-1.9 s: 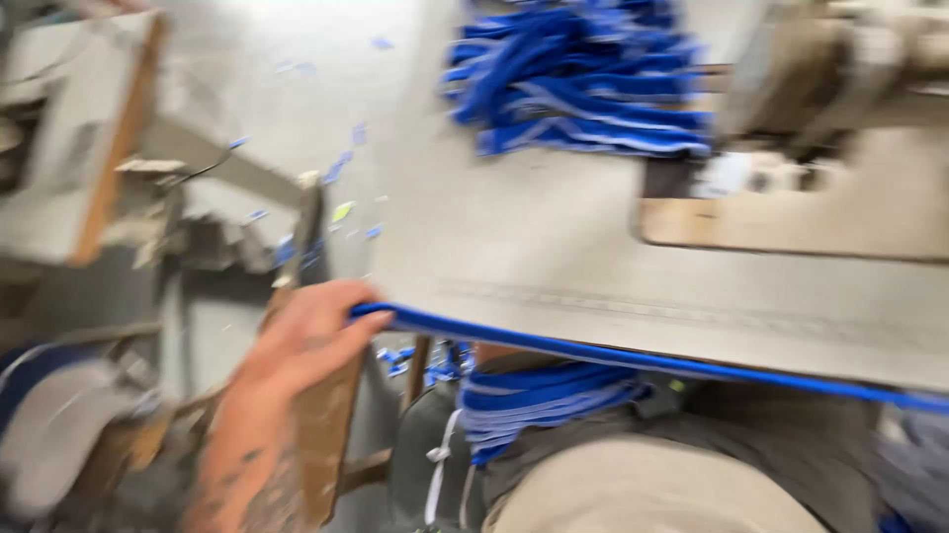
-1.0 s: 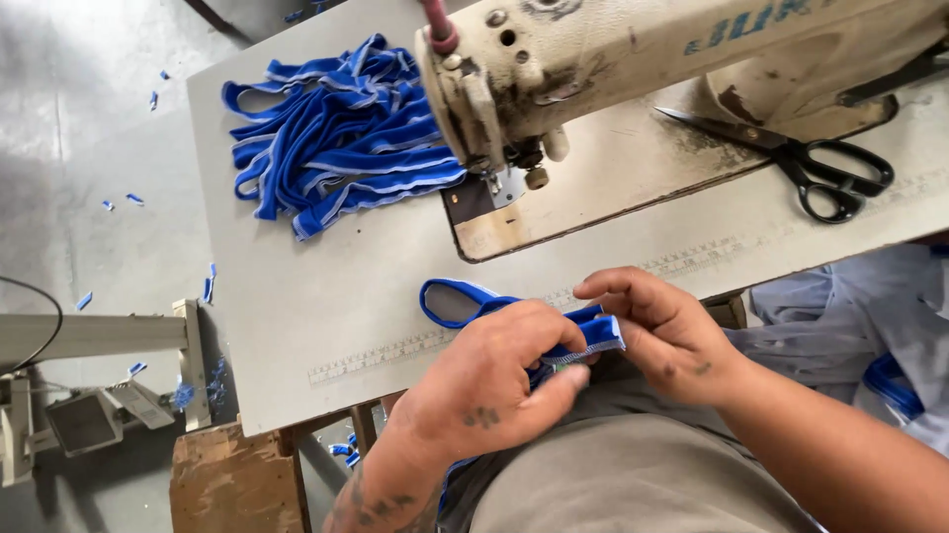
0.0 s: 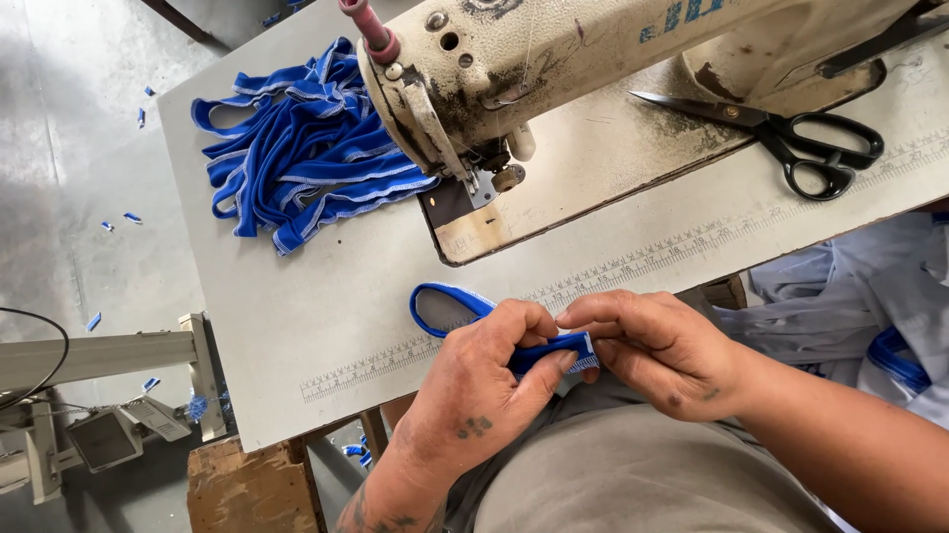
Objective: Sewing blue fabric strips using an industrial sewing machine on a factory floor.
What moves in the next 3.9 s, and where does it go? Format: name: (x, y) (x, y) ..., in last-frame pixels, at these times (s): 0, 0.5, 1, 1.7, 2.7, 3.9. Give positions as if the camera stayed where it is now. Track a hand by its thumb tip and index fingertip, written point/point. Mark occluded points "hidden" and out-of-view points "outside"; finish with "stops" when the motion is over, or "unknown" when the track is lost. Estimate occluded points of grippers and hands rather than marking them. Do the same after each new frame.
blue fabric strip with white stitched edge: (463, 301) (611, 328) (548, 305) (388, 229) (365, 210) (345, 195)
left hand: (564, 358)/(552, 334) (539, 466)/(513, 438) (332, 469)/(345, 455) (369, 187)/(361, 158) (486, 231)/(481, 236) (435, 208)/(432, 211)
right hand: (603, 343)/(564, 322) (723, 218)/(679, 163) (779, 127)/(765, 81) (482, 233)/(486, 212) (535, 301)/(504, 244) (522, 317)/(496, 244)

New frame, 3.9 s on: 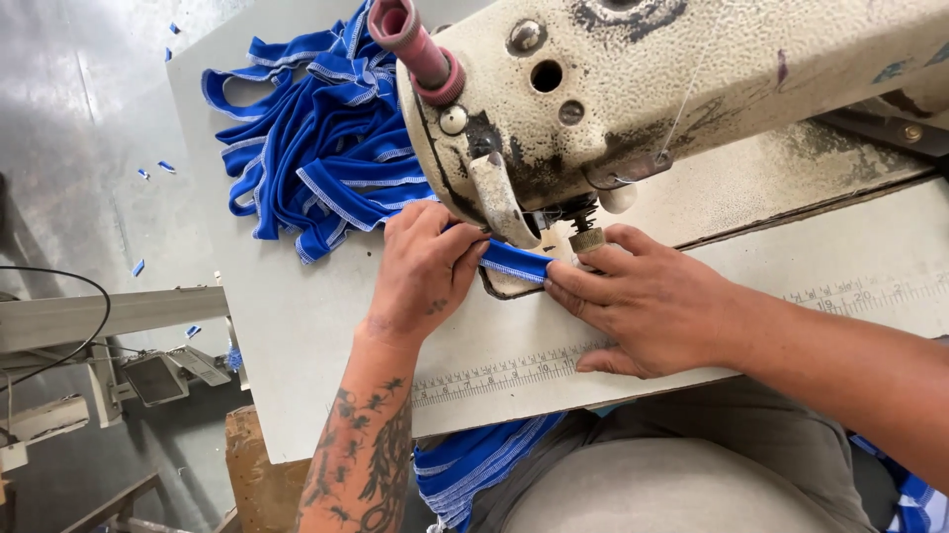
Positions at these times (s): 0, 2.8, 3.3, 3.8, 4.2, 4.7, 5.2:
blue fabric strip with white stitched edge: (378, 216) (682, 212) (693, 292) (605, 366) (457, 337) (520, 350) (526, 348)
left hand: (485, 237)/(479, 237) (554, 494)/(531, 509) (393, 471)/(402, 481) (233, 424)/(254, 427) (424, 458)/(435, 460) (641, 474)/(626, 455) (644, 455)/(626, 440)

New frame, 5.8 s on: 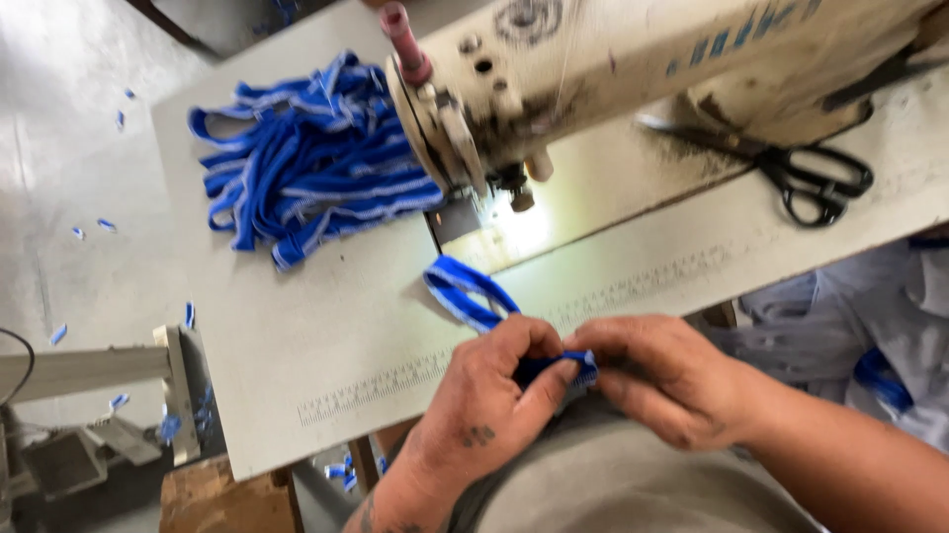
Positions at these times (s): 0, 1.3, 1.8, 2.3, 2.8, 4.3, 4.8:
blue fabric strip with white stitched edge: (477, 299) (407, 267) (366, 220) (363, 207) (367, 219) (352, 207) (350, 207)
left hand: (568, 366)/(558, 358) (277, 270)/(281, 293) (470, 241)/(447, 245) (479, 237)/(471, 232) (480, 239)/(478, 238) (436, 243)/(431, 249) (437, 245)/(432, 249)
right hand: (607, 378)/(576, 340) (545, 249)/(536, 242) (510, 255)/(499, 247) (542, 227)/(563, 215) (532, 267)/(530, 248) (524, 325)/(514, 269) (521, 338)/(514, 272)

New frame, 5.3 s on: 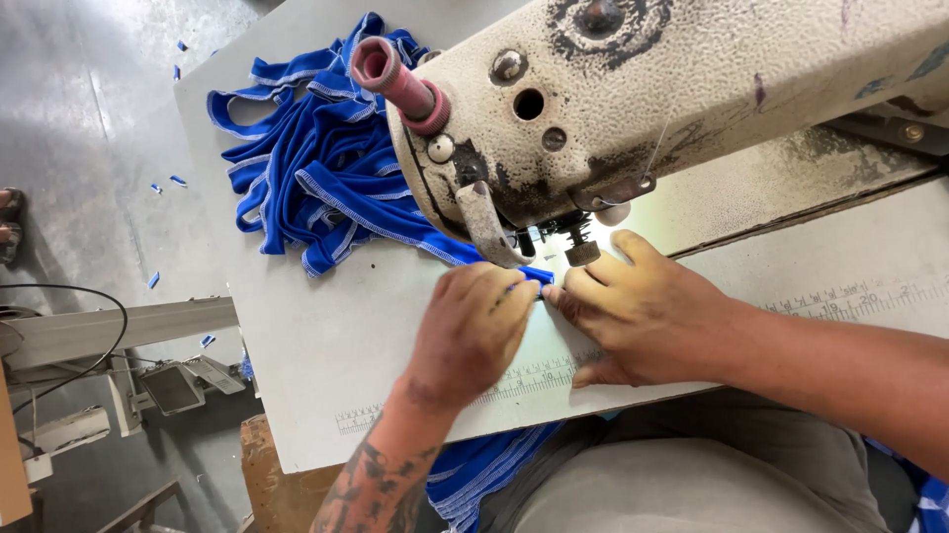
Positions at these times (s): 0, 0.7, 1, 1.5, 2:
right hand: (572, 383)/(562, 294) (576, 370)/(562, 274) (575, 365)/(562, 280) (573, 374)/(556, 283) (567, 323)/(591, 252)

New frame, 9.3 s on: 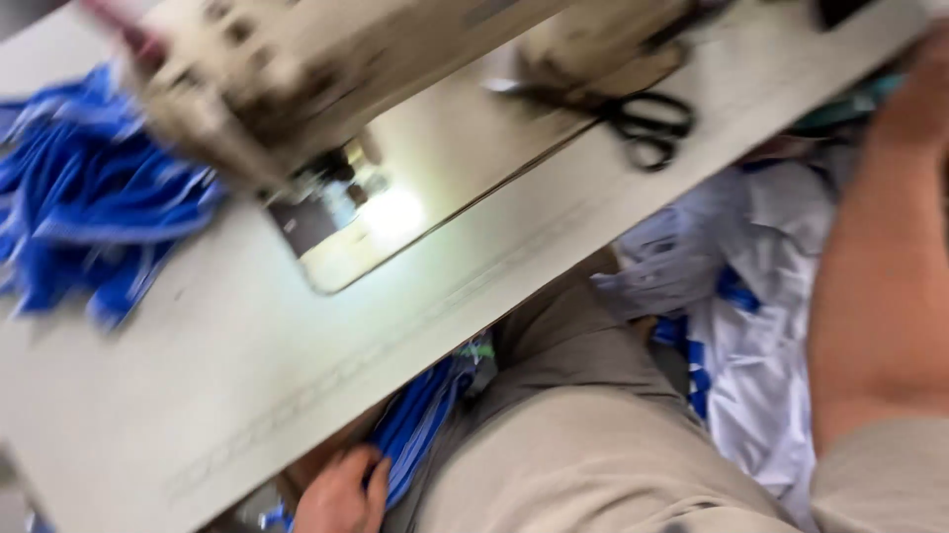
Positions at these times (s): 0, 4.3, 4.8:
blue fabric strip with white stitched edge: hidden (473, 487) (418, 365)
left hand: (388, 458)/(381, 455) outside outside

